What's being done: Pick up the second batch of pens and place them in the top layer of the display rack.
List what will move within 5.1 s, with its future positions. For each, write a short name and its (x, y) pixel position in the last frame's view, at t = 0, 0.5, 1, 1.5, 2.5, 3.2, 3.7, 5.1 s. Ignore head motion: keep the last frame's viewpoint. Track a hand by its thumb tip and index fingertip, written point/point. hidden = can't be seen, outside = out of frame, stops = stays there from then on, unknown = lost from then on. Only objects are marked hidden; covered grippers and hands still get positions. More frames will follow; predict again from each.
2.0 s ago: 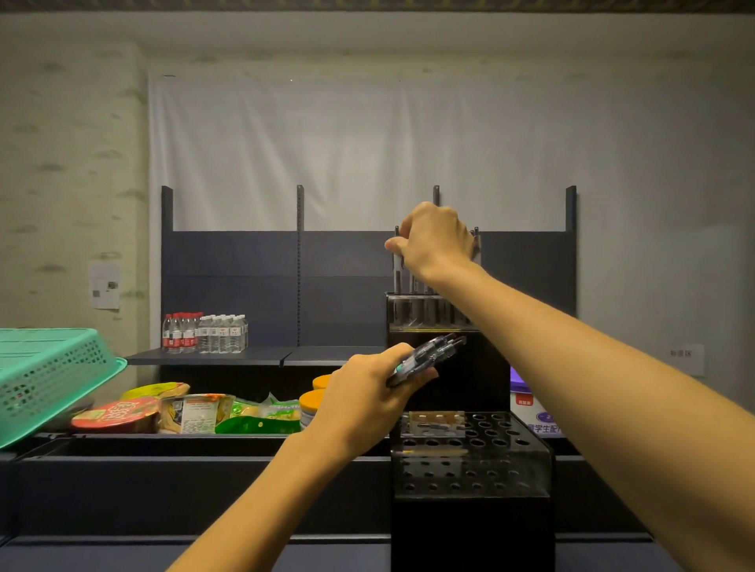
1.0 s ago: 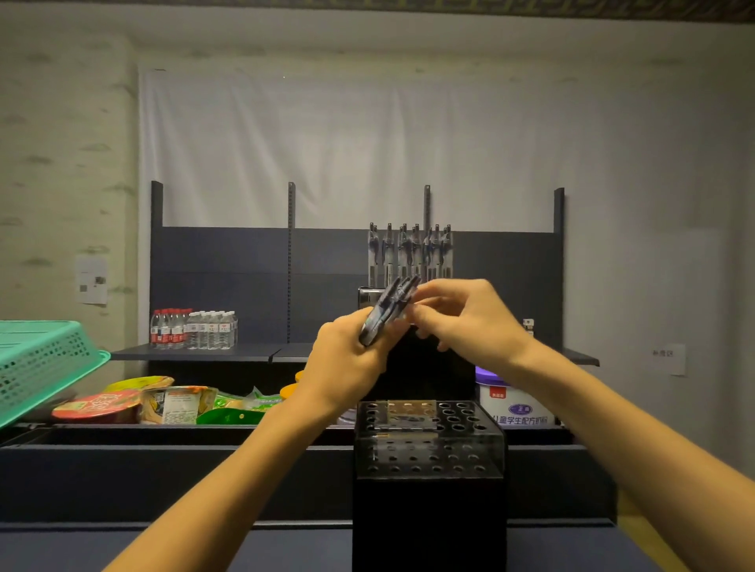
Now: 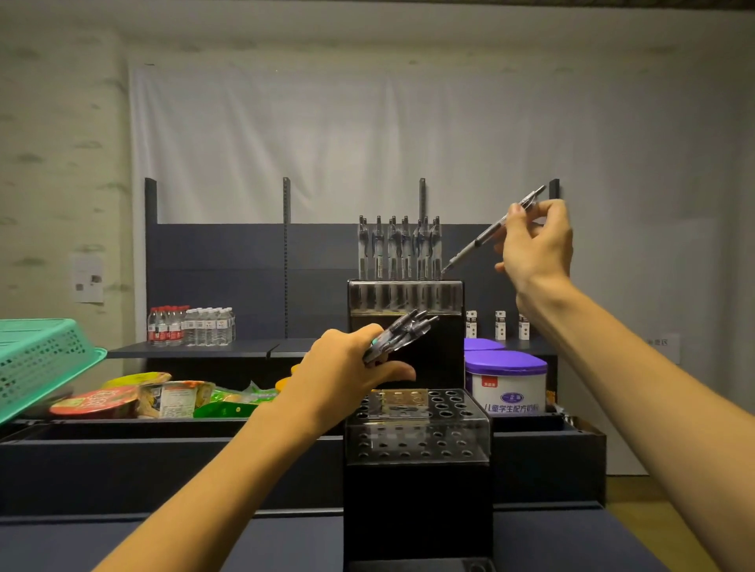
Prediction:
small bunch of pens: (398, 336) (405, 341) (418, 351) (418, 353) (402, 321) (404, 339) (401, 342) (395, 305)
black gel pen: (493, 229) (463, 230) (447, 234) (439, 254) hidden hidden hidden hidden
black gel pen: hidden hidden hidden hidden (429, 314) (488, 220) (449, 236) (446, 247)
left hand: (414, 372)/(379, 364) (409, 359)/(390, 352) (421, 362)/(405, 367) (420, 364)/(403, 366) (426, 340)/(416, 326) (413, 360)/(386, 359) (410, 364)/(383, 364) (419, 316)/(406, 333)
right hand: (521, 201)/(525, 211) (474, 203)/(482, 208) (446, 213)/(456, 210) (438, 252)/(445, 254) (431, 305)/(420, 313) (502, 181)/(516, 190) (440, 211)/(458, 210) (419, 280)/(411, 282)

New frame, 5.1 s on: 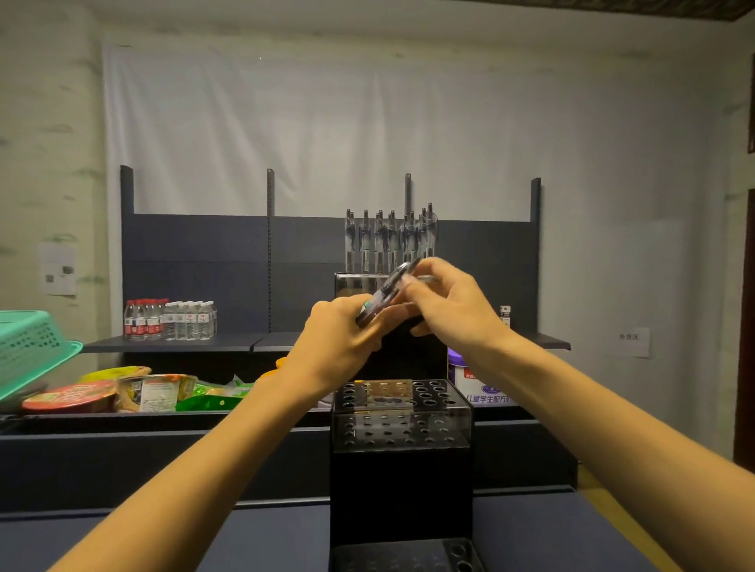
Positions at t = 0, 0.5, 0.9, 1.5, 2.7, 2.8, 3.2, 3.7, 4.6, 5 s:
black gel pen: (396, 281) (436, 216) (419, 217) (413, 242) hidden hidden hidden hidden hidden hidden
black gel pen: hidden (366, 332) (368, 337) (362, 338) (378, 305) (379, 301) (402, 276) (435, 219) (411, 244) hidden
left hand: (404, 309)/(391, 325) (379, 351)/(351, 350) (378, 355)/(350, 354) (372, 354)/(348, 354) (411, 320)/(380, 328) (411, 319)/(381, 326) (386, 326)/(360, 326) (361, 321)/(348, 322) (355, 331)/(342, 330) (322, 389)/(307, 392)
right hand: (405, 274)/(396, 275) (449, 177)/(454, 178) (418, 175)/(428, 176) (412, 205)/(420, 201) (392, 279)/(390, 285) (393, 285)/(391, 285) (437, 238)/(433, 241) (452, 163)/(449, 164) (401, 209)/(408, 192) (316, 302)/(325, 296)

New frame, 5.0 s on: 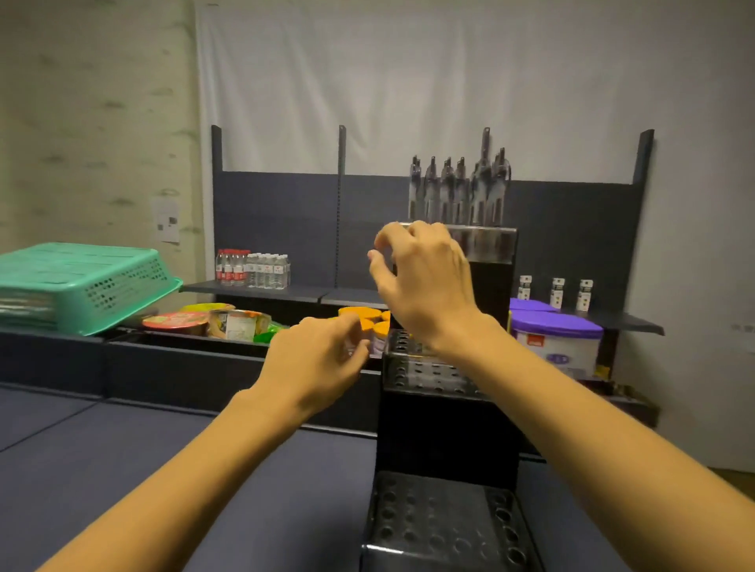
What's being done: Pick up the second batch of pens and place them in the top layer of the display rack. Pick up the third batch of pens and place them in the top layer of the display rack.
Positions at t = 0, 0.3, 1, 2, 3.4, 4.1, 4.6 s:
left hand: (373, 334)/(359, 335) (288, 401)/(273, 400) outside outside outside outside outside
right hand: (372, 248)/(381, 244) (287, 347)/(296, 336) outside outside outside outside outside

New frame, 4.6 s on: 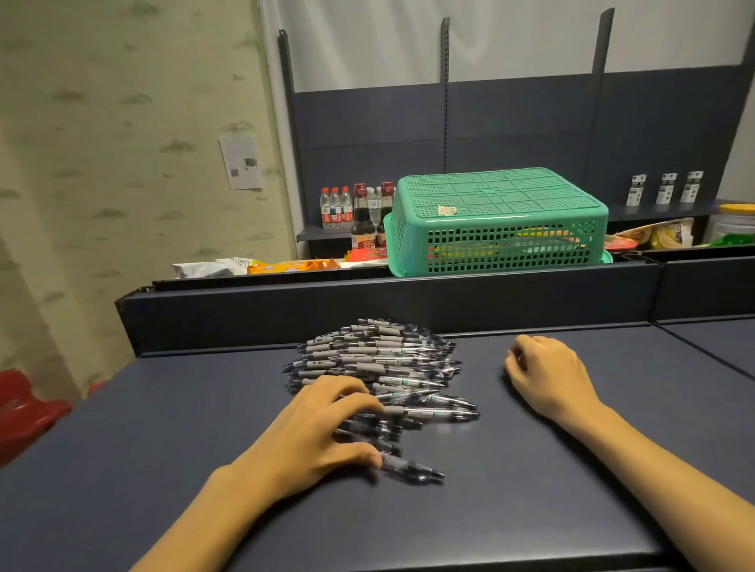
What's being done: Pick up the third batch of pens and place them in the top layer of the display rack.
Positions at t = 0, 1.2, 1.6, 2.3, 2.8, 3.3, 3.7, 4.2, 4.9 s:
large bunch of pens: (369, 430) (360, 445) (375, 430) (382, 441) (377, 428) (371, 429) (368, 427) (367, 418) (367, 429)
left hand: (387, 456)/(388, 411) (338, 456)/(362, 384) (391, 457)/(395, 394) (374, 464)/(375, 455) (361, 449)/(377, 388) (356, 446)/(367, 398) (356, 438)/(360, 400) (353, 431)/(357, 407) (342, 418)/(360, 404)

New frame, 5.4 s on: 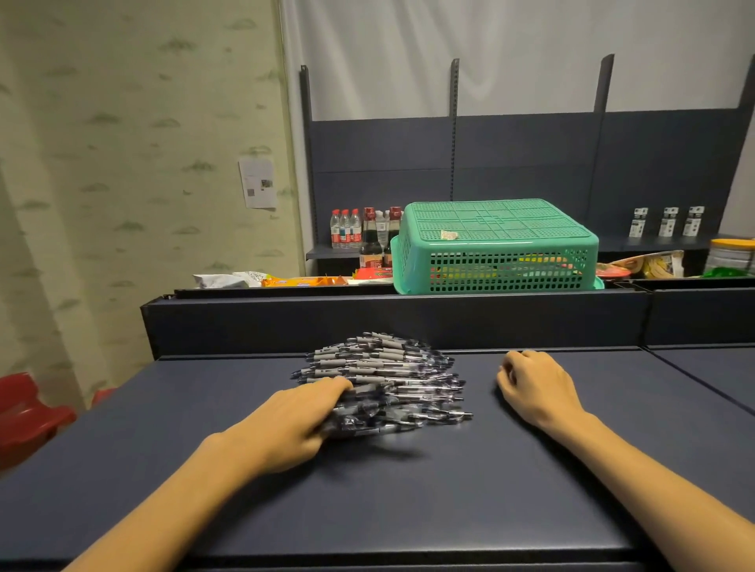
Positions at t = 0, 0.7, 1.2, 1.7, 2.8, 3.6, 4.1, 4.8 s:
large bunch of pens: (357, 413) (403, 361) (616, 371) outside outside outside outside outside
left hand: (338, 415)/(354, 394) (391, 366)/(387, 355) (591, 372)/(579, 356) outside outside outside outside outside
right hand: (503, 366)/(510, 372) (561, 371)/(574, 378) outside outside outside outside outside outside

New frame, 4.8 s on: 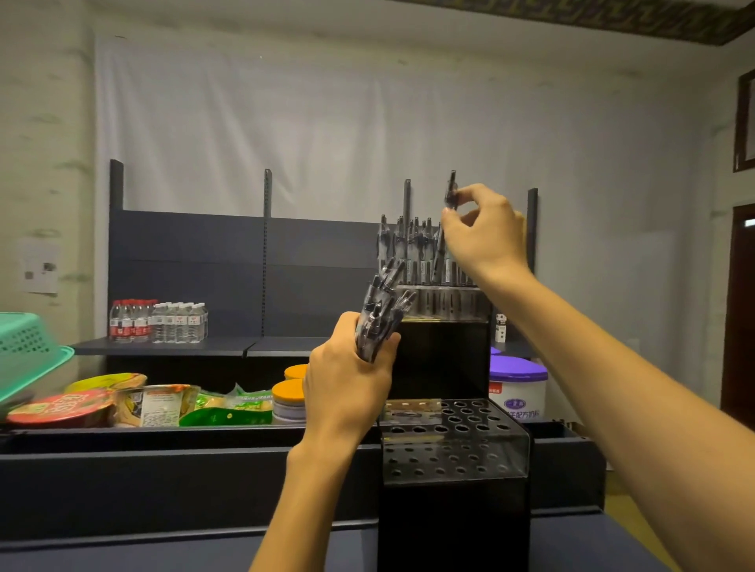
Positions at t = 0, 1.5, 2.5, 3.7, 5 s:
large bunch of pens: (380, 311) (389, 273) (412, 307) (408, 325) (391, 319)
black gel pen: hidden hidden (429, 304) (495, 221) (435, 259)
left hand: (396, 333)/(376, 335) (410, 302)/(383, 293) (406, 331)/(395, 323) (398, 346)/(389, 321) (391, 345)/(372, 318)
right hand: (449, 201)/(448, 197) (424, 271)/(415, 269) (436, 300)/(417, 315) (536, 174)/(537, 182) (437, 229)/(445, 243)

